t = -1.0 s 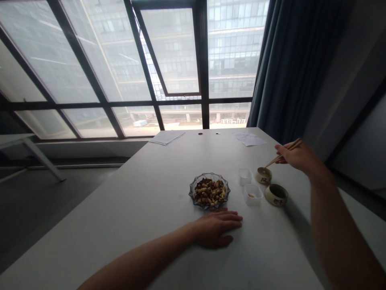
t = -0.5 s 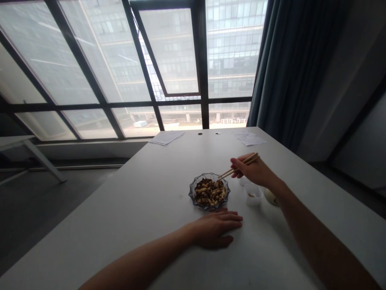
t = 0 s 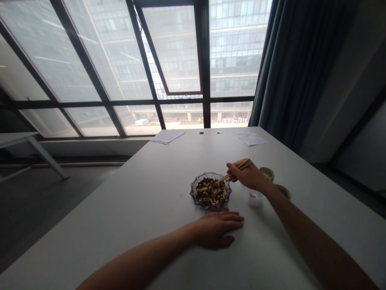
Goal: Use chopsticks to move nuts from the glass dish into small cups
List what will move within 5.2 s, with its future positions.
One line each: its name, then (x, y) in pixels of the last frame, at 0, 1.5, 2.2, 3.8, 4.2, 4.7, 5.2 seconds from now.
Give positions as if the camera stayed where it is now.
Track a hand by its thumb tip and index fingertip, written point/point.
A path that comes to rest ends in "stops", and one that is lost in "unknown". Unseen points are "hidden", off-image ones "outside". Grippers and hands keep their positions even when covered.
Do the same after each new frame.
pair of wooden chopsticks: (236, 170) (251, 159) (228, 172) (240, 166) (263, 158) (227, 173) (227, 175)
small dark nut: hidden hidden hidden (218, 172) (245, 170) hidden hidden
right hand: (224, 165)/(227, 174) (241, 152)/(242, 162) (221, 164)/(222, 176) (231, 160)/(232, 169) (251, 152)/(255, 162) (219, 170)/(222, 180) (218, 167)/(220, 178)

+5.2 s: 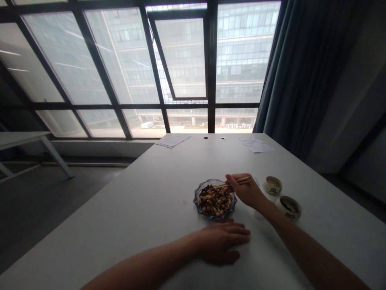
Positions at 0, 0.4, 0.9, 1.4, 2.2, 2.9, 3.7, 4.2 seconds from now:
pair of wooden chopsticks: (233, 183) (274, 165) (272, 167) (267, 168) (249, 177) (270, 168) (258, 172) (240, 184)
small dark nut: hidden (242, 175) (242, 190) (242, 190) (242, 190) (250, 179) hidden hidden
right hand: (224, 175)/(225, 186) (262, 154)/(262, 165) (261, 157)/(264, 168) (255, 162)/(259, 173) (238, 171)/(244, 182) (259, 158)/(260, 169) (246, 164)/(246, 174) (229, 185)/(232, 192)

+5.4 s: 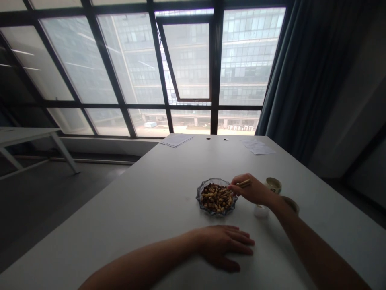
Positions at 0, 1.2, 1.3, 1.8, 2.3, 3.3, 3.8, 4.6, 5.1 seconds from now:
pair of wooden chopsticks: (236, 187) (295, 165) (300, 163) (299, 160) (255, 172) (302, 175) (303, 175) (229, 190) (276, 175)

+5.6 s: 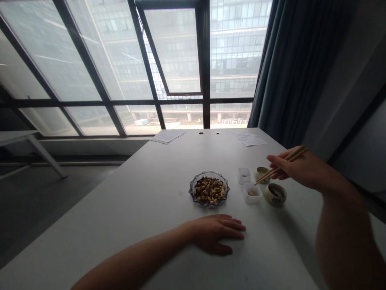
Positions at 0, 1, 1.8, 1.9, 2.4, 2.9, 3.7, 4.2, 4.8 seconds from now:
pair of wooden chopsticks: (281, 166) (220, 176) (282, 166) (281, 165) (235, 170) (219, 180) (282, 154) (272, 150) (229, 175)
right hand: (263, 158)/(267, 165) (213, 170)/(216, 180) (262, 161)/(267, 167) (260, 160)/(265, 167) (226, 166)/(226, 174) (211, 179)/(217, 187) (270, 148)/(273, 157) (261, 143)/(263, 152) (221, 173)/(227, 181)

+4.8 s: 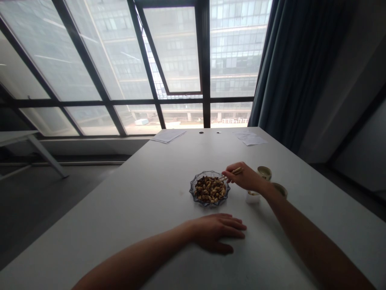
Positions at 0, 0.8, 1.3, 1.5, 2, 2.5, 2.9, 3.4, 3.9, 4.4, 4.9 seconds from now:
pair of wooden chopsticks: (230, 175) (228, 175) (267, 156) (281, 162) (286, 156) (241, 171) (233, 174) (230, 179) (249, 165) (257, 158) (231, 176)
small tan nut: hidden hidden (236, 163) (252, 175) (252, 192) hidden hidden hidden hidden hidden hidden
right hand: (222, 172)/(228, 181) (220, 171)/(229, 181) (254, 152)/(255, 160) (265, 156)/(267, 163) (268, 148)/(271, 157) (231, 166)/(238, 177) (225, 172)/(229, 181) (220, 177)/(233, 186) (237, 163)/(246, 175) (245, 154)/(252, 165) (223, 176)/(228, 183)

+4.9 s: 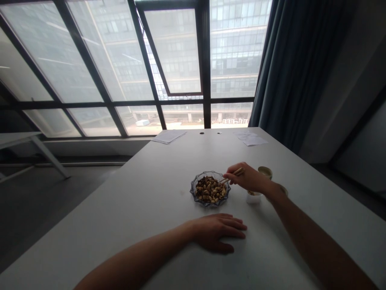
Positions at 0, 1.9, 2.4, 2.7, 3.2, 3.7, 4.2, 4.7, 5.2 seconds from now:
pair of wooden chopsticks: (232, 176) hidden (264, 156) (239, 171) (234, 175) (232, 177) (232, 177) (242, 168) (233, 177)

